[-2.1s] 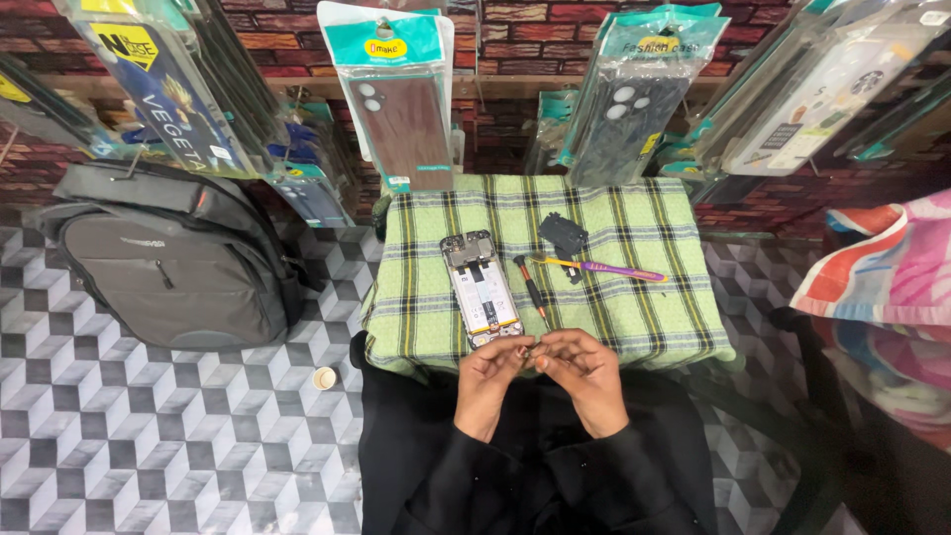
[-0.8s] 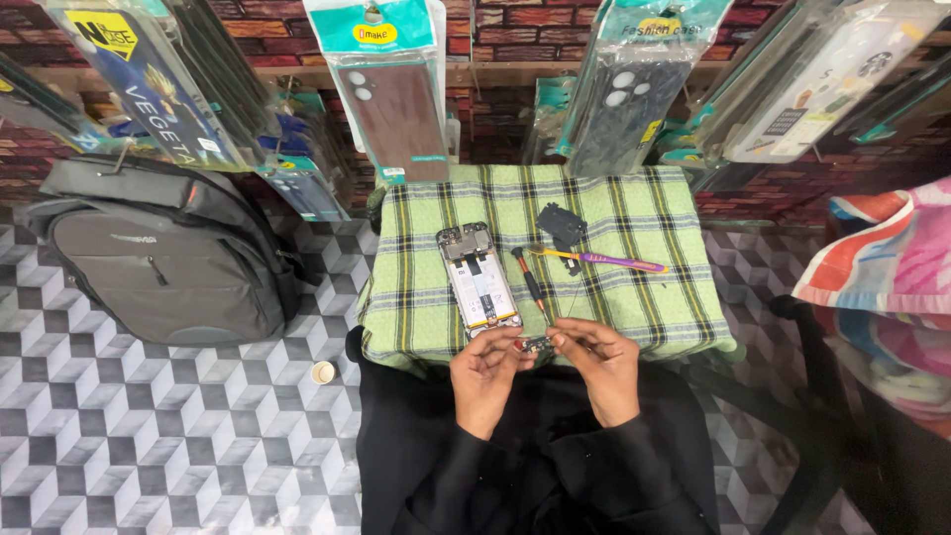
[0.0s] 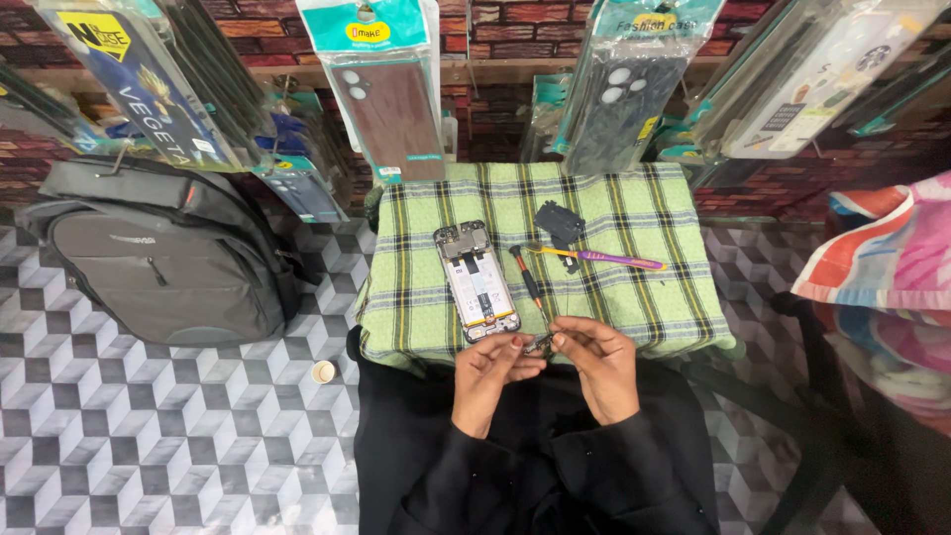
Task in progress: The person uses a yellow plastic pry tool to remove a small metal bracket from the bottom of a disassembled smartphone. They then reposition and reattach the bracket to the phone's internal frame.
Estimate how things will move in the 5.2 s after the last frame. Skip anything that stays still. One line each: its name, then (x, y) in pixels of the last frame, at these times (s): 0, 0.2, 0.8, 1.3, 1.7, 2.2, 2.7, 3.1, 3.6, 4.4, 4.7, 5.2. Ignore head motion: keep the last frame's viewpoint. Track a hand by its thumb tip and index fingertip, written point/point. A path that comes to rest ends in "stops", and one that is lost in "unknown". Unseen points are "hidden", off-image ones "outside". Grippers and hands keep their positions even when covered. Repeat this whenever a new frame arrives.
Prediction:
small metal bracket with thin wire: (538, 345) (537, 344) (531, 339) (526, 340) (527, 341) (525, 345) (520, 345) (523, 347) (527, 349) (527, 349) (520, 348) (518, 349)
left hand: (515, 342)/(530, 338) (517, 348)/(525, 337) (511, 342)/(515, 329) (507, 343)/(507, 321) (516, 350)/(516, 327) (519, 354)/(521, 333) (522, 354)/(519, 329) (520, 352)/(522, 333) (521, 351)/(524, 332) (525, 354)/(525, 335) (525, 354)/(517, 330) (526, 355)/(514, 330)
right hand: (560, 339)/(558, 317) (555, 342)/(553, 325) (549, 337)/(548, 321) (547, 340)/(549, 314) (550, 344)/(559, 307) (543, 351)/(549, 314) (546, 350)/(548, 317) (542, 348)/(539, 333) (545, 351)/(545, 318) stops

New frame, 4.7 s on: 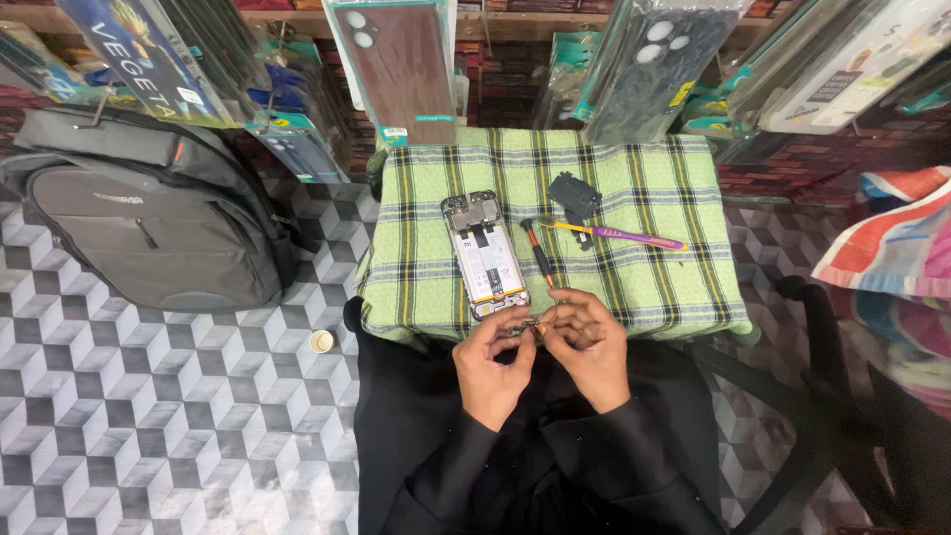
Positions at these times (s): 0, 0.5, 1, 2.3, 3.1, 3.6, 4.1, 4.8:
small metal bracket with thin wire: (525, 324) (523, 325) (523, 326) (523, 310) (509, 303) (509, 304) (509, 302) (511, 312)
left hand: (530, 331)/(522, 306) (531, 332)/(519, 305) (530, 332)/(520, 304) (520, 323)/(514, 300) (504, 323)/(506, 300) (503, 324)/(504, 302) (494, 315)/(486, 289) (496, 322)/(493, 304)
right hand: (544, 330)/(553, 292) (543, 330)/(554, 293) (543, 330)/(557, 292) (545, 311)/(562, 268) (528, 304)/(552, 259) (534, 301)/(548, 260) (530, 294)/(538, 261) (526, 302)/(530, 270)

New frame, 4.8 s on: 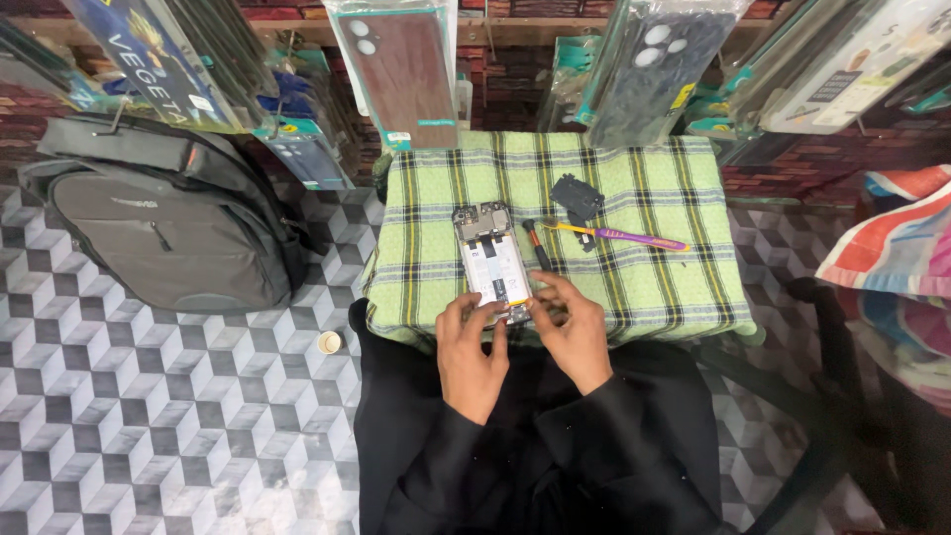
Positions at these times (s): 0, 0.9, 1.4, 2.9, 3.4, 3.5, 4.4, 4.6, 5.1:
right hand: (531, 304)/(535, 272) (533, 322)/(530, 308) (533, 324)/(524, 305) (535, 323)/(527, 303) (539, 326)/(525, 306) (539, 326)/(526, 306) (541, 329)/(524, 306) (540, 333)/(523, 308) (538, 341)/(522, 316)

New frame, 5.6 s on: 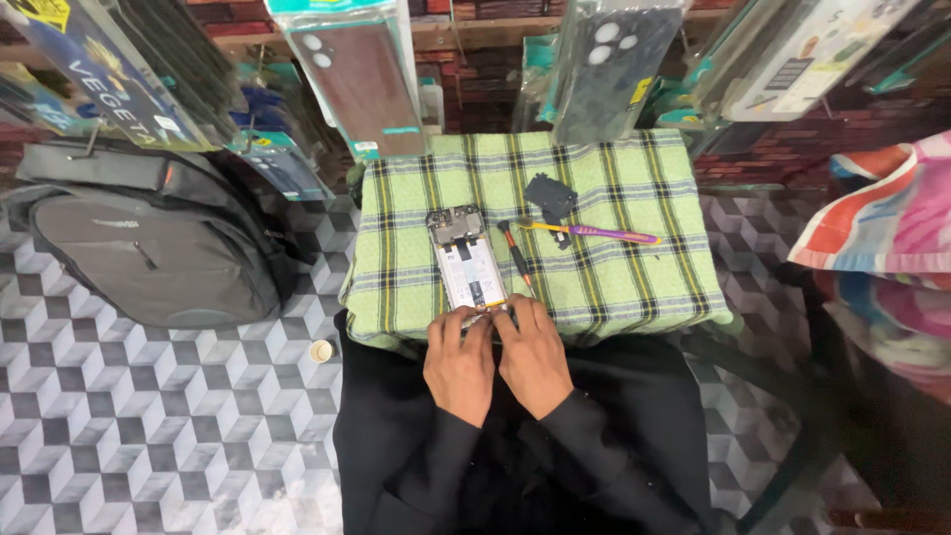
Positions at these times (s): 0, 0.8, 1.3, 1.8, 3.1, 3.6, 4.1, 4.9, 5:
disassembled smartphone: (467, 266) (471, 264) (475, 264) (489, 262) (477, 269) (484, 271) stops
small metal bracket with thin wire: (489, 314) (494, 313) (498, 311) (508, 321) (506, 323) hidden hidden hidden hidden
left hand: (487, 332)/(486, 314) (489, 326)/(473, 309) (493, 325)/(462, 292) (500, 330)/(446, 277) (503, 322)/(462, 288) (504, 324)/(461, 291) (505, 326)/(467, 293) stops
right hand: (510, 338)/(497, 310) (513, 306)/(517, 266) (513, 303)/(506, 274) (521, 314)/(515, 285) (512, 325)/(511, 287) (509, 322)/(514, 292) stops

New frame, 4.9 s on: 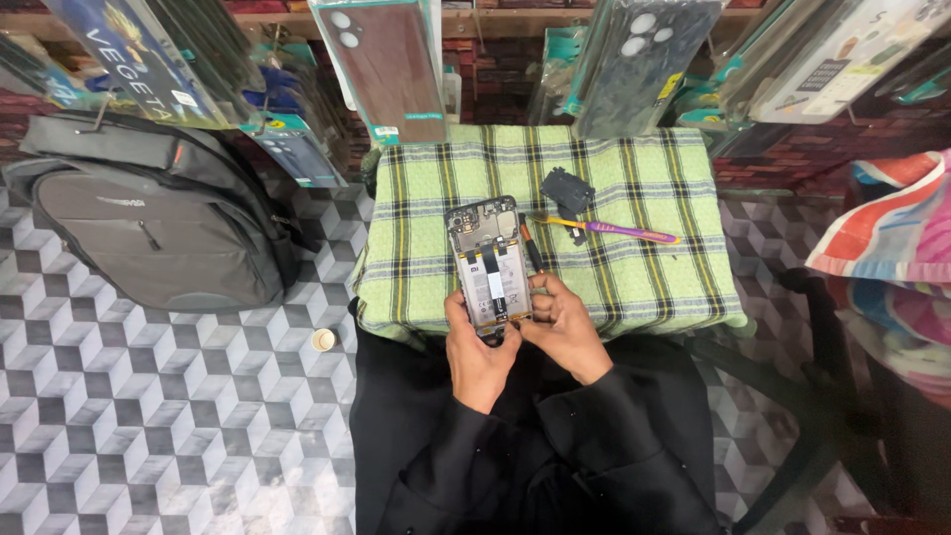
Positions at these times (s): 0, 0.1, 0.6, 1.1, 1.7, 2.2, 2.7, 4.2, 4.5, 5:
disassembled smartphone: (490, 267) (492, 268) (488, 267) (474, 291) (467, 296) (460, 295) (469, 289) (465, 279) (467, 281) (459, 275)
small metal bracket with thin wire: hidden hidden (519, 319) (507, 348) (502, 354) (497, 352) (508, 343) (517, 325) (516, 325) (507, 325)
left hand: (513, 322)/(472, 289) (513, 322)/(474, 290) (513, 319)/(478, 285) (466, 303)/(458, 280) (446, 302)/(451, 284) (440, 302)/(446, 283) (483, 317)/(453, 277) (507, 326)/(421, 274) (514, 329)/(448, 270) (507, 332)/(441, 274)
right hand: (519, 324)/(519, 291) (519, 322)/(520, 290) (522, 319)/(518, 283) (523, 350)/(513, 306) (534, 306)/(529, 290) (521, 303)/(522, 298) (539, 291)/(538, 281) (540, 323)/(538, 303) (539, 321)/(538, 303) (530, 323)/(531, 307)

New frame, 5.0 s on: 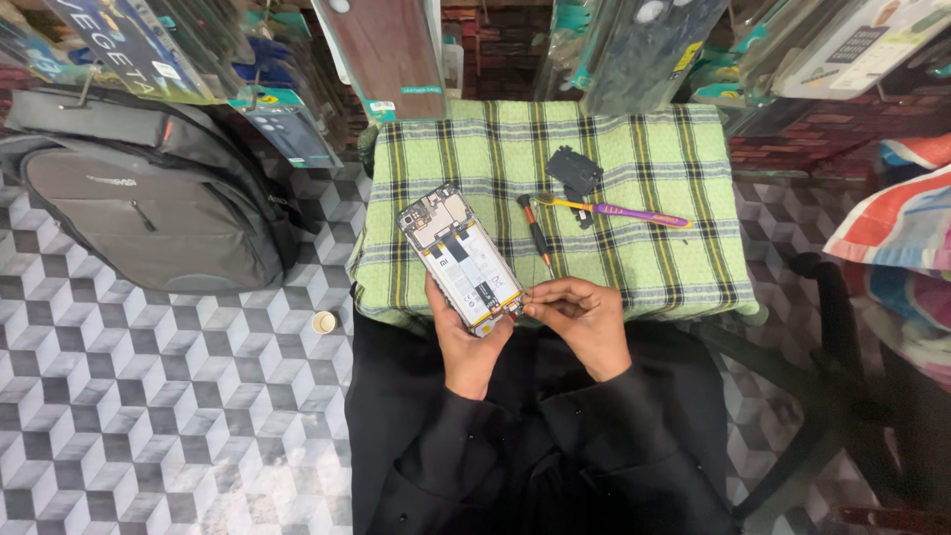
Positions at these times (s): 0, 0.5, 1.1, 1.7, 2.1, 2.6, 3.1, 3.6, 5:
disassembled smartphone: (461, 259) (458, 260) (457, 263) (463, 261) (462, 261) (471, 259) (474, 263) (479, 267) (484, 268)
small metal bracket with thin wire: (510, 309) (513, 306) (514, 309) (518, 315) (522, 313) stops
left hand: (509, 316)/(443, 257) (514, 314)/(441, 261) (516, 314)/(439, 268) (522, 315)/(447, 262) (522, 314)/(445, 264) (524, 321)/(448, 263) (523, 321)/(447, 267) (525, 324)/(453, 277) (527, 323)/(457, 279)

